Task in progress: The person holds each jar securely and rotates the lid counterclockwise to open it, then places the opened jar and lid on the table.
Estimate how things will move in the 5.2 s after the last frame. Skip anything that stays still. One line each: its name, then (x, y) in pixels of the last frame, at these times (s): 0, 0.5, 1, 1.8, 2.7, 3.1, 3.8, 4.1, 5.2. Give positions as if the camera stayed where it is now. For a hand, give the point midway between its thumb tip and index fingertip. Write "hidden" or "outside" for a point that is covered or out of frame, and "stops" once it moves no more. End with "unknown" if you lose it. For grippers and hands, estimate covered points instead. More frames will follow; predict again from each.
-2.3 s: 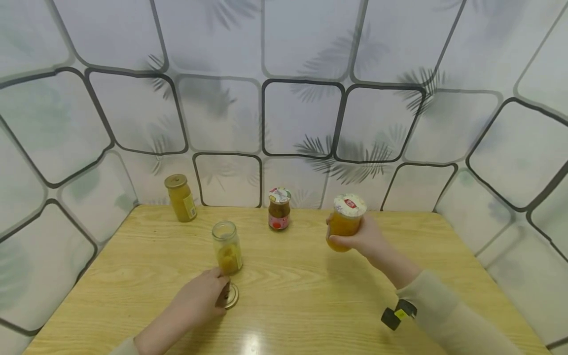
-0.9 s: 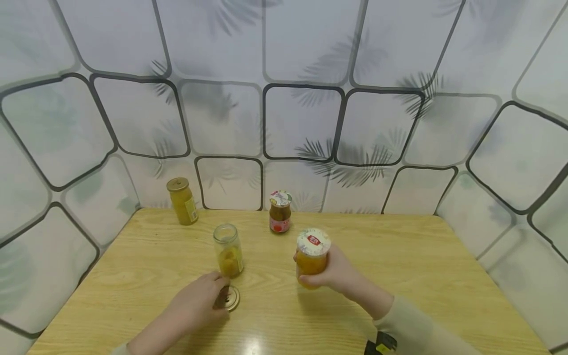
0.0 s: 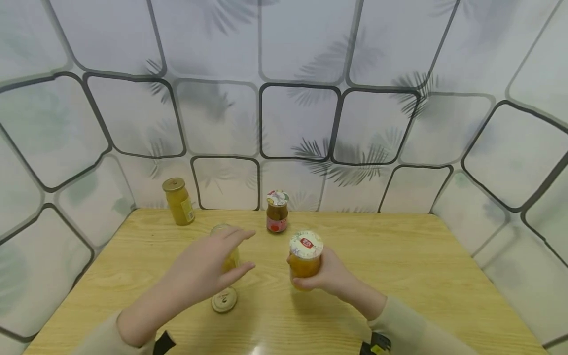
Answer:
left hand: (256, 249) (301, 246) (307, 244) (323, 257) (325, 241) (326, 240) (313, 241) (314, 242) (312, 237)

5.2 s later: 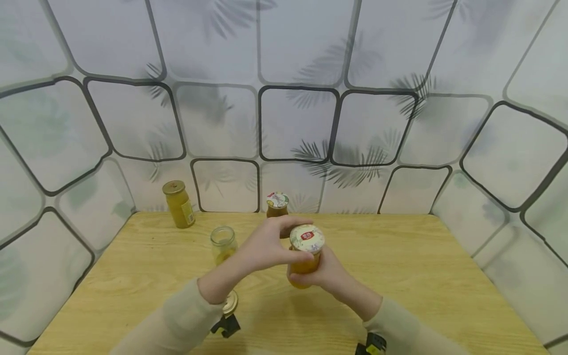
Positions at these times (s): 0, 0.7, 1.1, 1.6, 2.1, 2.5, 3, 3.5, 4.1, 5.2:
glass jar of orange fruit: (304, 264) (305, 260) (307, 254) (309, 249) (307, 247) (305, 246) (299, 247) (294, 250) (292, 252) (289, 253)
white patterned lid with red logo: (307, 237) (303, 237) (297, 235) (285, 248) (283, 274) (286, 293) (287, 305) (286, 309) stops
left hand: (312, 238) (308, 237) (301, 235) (290, 248) (288, 274) (290, 295) (288, 307) (286, 311) stops
right hand: (292, 260) (292, 256) (293, 253) (296, 254) (295, 251) (292, 250) (286, 251) (282, 253) (282, 253) (279, 256)

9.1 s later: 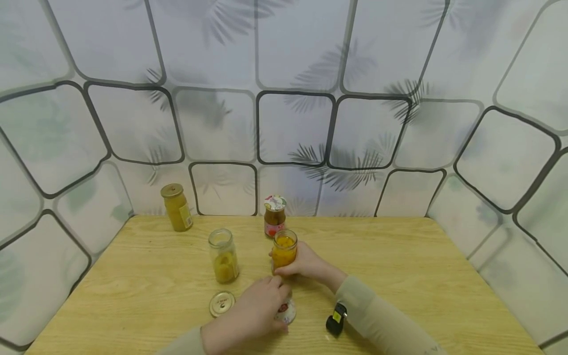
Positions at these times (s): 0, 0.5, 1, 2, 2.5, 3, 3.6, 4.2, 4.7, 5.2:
left hand: (287, 314) (290, 294) (285, 272) (235, 201) (204, 184) (172, 176) (171, 187) (177, 202) (182, 206) (183, 212)

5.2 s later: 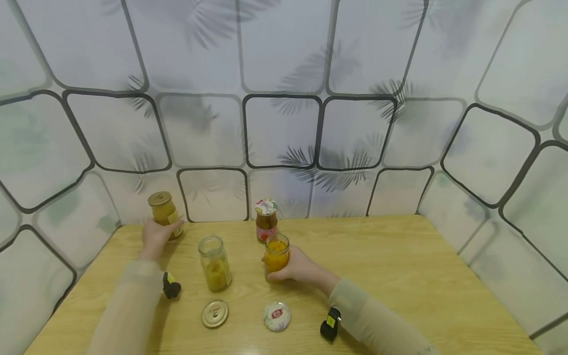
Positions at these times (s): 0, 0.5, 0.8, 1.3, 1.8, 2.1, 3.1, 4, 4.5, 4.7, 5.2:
tall jar of yellow fruit with yellow label: (167, 217) (167, 217) (166, 218) (167, 218) (163, 213) (162, 206) (200, 196) (254, 223) (270, 238) (276, 245) (284, 258)
gold metal lid with red mark: (160, 198) (160, 199) (159, 199) (159, 201) (153, 192) (148, 183) (197, 165) (257, 193) (273, 209) (280, 215) (291, 229)
left hand: (173, 220) (174, 221) (173, 221) (175, 222) (173, 214) (173, 208) (222, 200) (272, 233) (286, 250) (291, 257) (300, 270)
right hand: (265, 266) (266, 267) (266, 267) (266, 266) (266, 266) (266, 266) (266, 266) (275, 253) (288, 237) (295, 226) (298, 214)

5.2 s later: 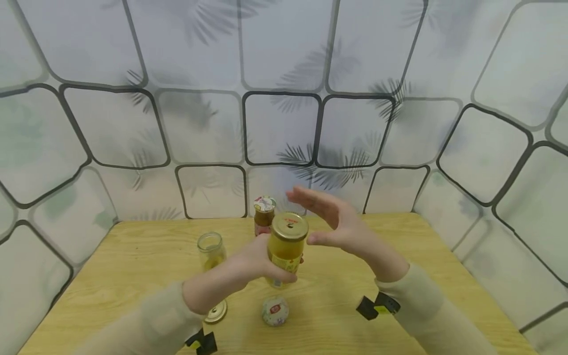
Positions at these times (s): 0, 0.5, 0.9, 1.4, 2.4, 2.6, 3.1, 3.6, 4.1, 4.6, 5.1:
tall jar of yellow fruit with yellow label: (285, 253) (289, 257) (290, 260) (294, 264) (306, 283) (306, 280) (304, 273) (309, 267) (313, 266) (314, 260) (315, 255)
gold metal lid with red mark: (290, 226) (294, 229) (295, 232) (299, 236) (308, 251) (310, 249) (307, 243) (313, 241) (319, 238) (323, 228) (340, 227)
left hand: (298, 266) (303, 269) (304, 271) (305, 277) (319, 303) (318, 301) (315, 289) (321, 279) (323, 278) (325, 275) (327, 267)
right hand: (298, 211) (285, 225) (282, 229) (285, 237) (298, 255) (301, 253) (303, 242) (303, 242) (310, 240) (313, 229) (329, 224)

